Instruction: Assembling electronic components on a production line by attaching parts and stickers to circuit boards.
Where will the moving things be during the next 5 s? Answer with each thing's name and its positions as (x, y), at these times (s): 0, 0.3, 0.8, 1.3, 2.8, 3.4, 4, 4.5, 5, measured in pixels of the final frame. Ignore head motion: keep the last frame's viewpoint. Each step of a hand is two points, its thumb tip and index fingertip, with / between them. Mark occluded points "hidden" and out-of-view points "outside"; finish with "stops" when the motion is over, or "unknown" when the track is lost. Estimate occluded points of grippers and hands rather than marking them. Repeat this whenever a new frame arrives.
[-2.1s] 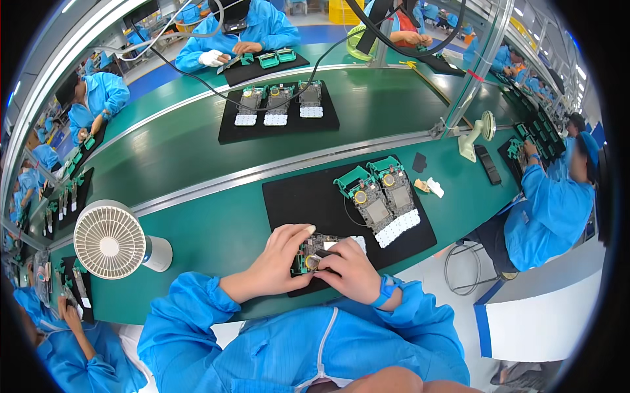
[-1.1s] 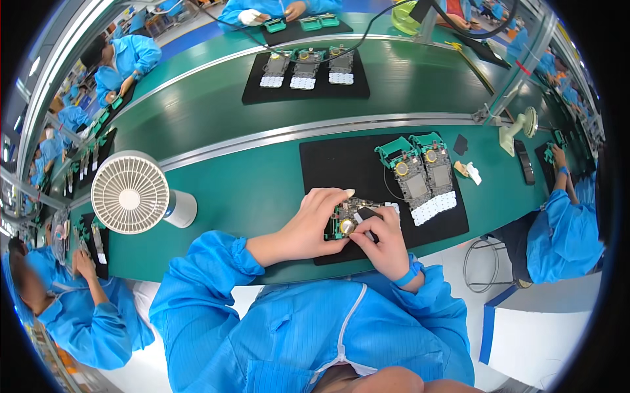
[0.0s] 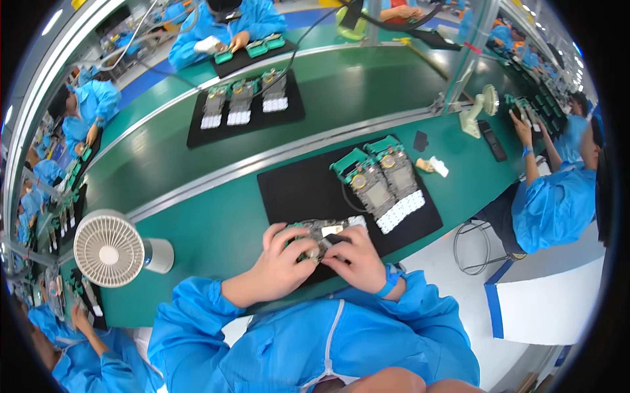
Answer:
small black tweezers: (335, 239) (338, 239) (383, 200) (330, 242) (337, 231) (333, 234) stops
right hand: (326, 261)/(329, 256) (325, 264)/(328, 258) (358, 237)/(361, 203) (319, 269)/(319, 256) (327, 258)/(328, 252) (322, 260)/(325, 254) (319, 262)/(322, 255) (320, 260)/(322, 254) (321, 258)/(323, 250)

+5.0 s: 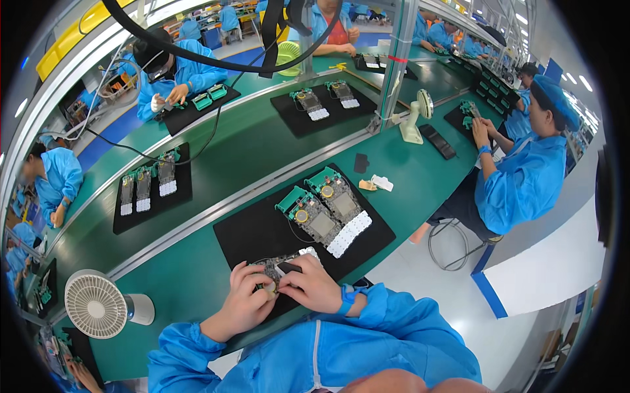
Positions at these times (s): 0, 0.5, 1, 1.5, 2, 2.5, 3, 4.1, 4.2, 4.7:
small black tweezers: (288, 268) (288, 269) (293, 271) (292, 259) (290, 254) (293, 254) (291, 255) (289, 281) stops

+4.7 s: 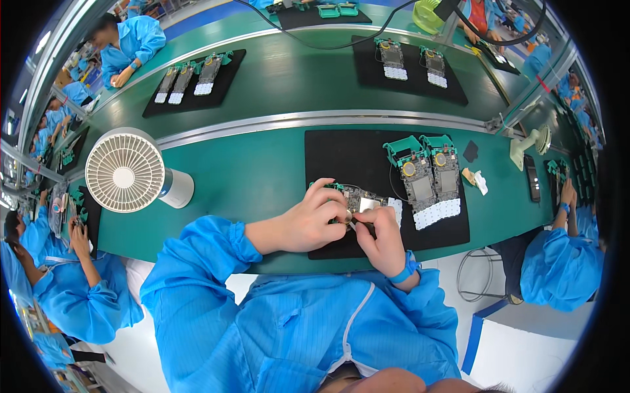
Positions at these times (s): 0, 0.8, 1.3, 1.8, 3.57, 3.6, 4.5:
small black tweezers: (363, 224) (378, 217) (389, 221) (376, 225) (373, 227) (373, 228) hidden
left hand: (338, 232)/(335, 233) (350, 230)/(346, 229) (358, 232)/(353, 225) (345, 230)/(349, 216) (340, 234)/(349, 228) (340, 234)/(349, 228) (332, 233)/(354, 190)
right hand: (356, 228)/(357, 219) (371, 223)/(372, 213) (385, 224)/(386, 215) (370, 230)/(373, 219) (365, 230)/(368, 219) (365, 230)/(368, 220) (385, 208)/(381, 189)

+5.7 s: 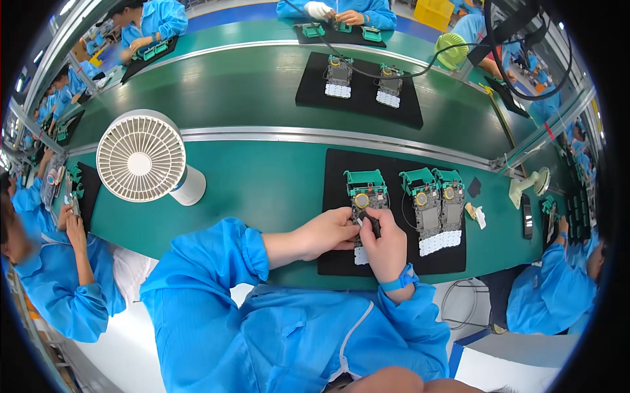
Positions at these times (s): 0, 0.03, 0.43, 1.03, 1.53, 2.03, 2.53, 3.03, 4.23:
circuit board with green bracket and white keypad: (366, 214) (367, 214) (368, 215) (370, 219) (370, 221) (370, 221) (370, 220) (369, 222) (367, 247)
small black tweezers: (372, 223) (373, 222) (374, 223) (377, 242) (364, 249) (372, 244) (370, 245) (421, 238) (388, 243)
left hand: (361, 229)/(367, 223) (361, 229)/(367, 224) (362, 230)/(369, 225) (360, 231)/(368, 224) (362, 232)/(367, 227) (363, 232)/(369, 225) (358, 233)/(367, 226) (355, 241)/(367, 227) (351, 239)/(359, 232)
right hand: (365, 222)/(369, 211) (366, 222)/(370, 212) (370, 222)/(376, 212) (382, 248)/(379, 238) (368, 261)/(364, 246) (377, 252)/(373, 240) (367, 267)/(362, 251) (421, 238)/(419, 228) (376, 249)/(380, 240)

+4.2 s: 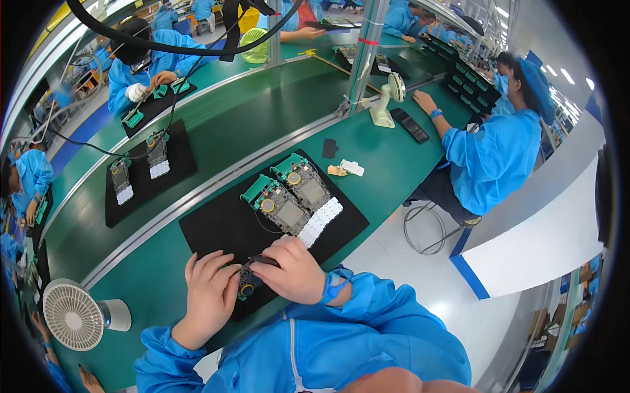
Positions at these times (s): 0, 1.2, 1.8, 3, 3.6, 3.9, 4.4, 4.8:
circuit board with green bracket and white keypad: (251, 277) (211, 283) (218, 277) (214, 281) (201, 308) (187, 324) (213, 266) (189, 263)
small black tweezers: (266, 261) (264, 248) (266, 266) (266, 283) (267, 279) (291, 269) (337, 209) (358, 173)
left hand: (236, 280)/(236, 270) (243, 278)/(247, 269) (246, 279)/(248, 269) (247, 282)/(249, 272) (248, 287)/(248, 277) (233, 280)/(234, 273) (253, 234)/(244, 221) (276, 265)/(260, 246)
right hand: (262, 272)/(253, 265) (259, 270)/(254, 262) (265, 280)/(253, 270) (259, 283)/(259, 281) (259, 280)/(261, 282) (291, 267)/(277, 255) (339, 215)/(332, 206) (348, 184)/(351, 177)

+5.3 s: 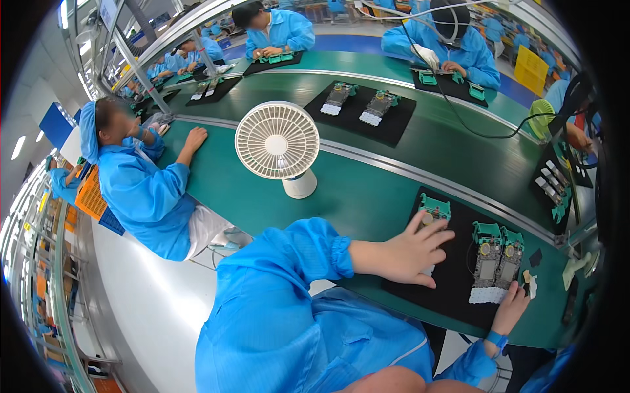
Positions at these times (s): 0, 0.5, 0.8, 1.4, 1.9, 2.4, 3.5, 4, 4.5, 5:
circuit board with green bracket and white keypad: (486, 263) (486, 263) (486, 263) (476, 261) (469, 259) (471, 258) (470, 269) (463, 281) (460, 285) (463, 281)
small black tweezers: (525, 290) (512, 288) (517, 291) (484, 295) (460, 296) (455, 296) (471, 312) (491, 288) (479, 272) (484, 266)
black rectangular mat: (459, 259) (437, 257) (444, 259) stops
left hand: (430, 286)/(437, 257) (424, 246)/(426, 199) (433, 249)/(445, 218) (452, 283)/(452, 260) (436, 289)/(445, 279) (438, 288)/(443, 282) (472, 270)/(489, 258) (461, 264)/(480, 259) (460, 265)/(477, 263) (462, 273)/(476, 260)
right hand: (515, 284)/(517, 290) (498, 287)/(502, 288) (508, 293)/(505, 291) (476, 302)/(491, 287) (454, 297)/(464, 286) (450, 298)/(461, 286) (462, 307)/(470, 302) (486, 284)/(486, 282) (474, 273)/(481, 268) (483, 275)/(489, 260)

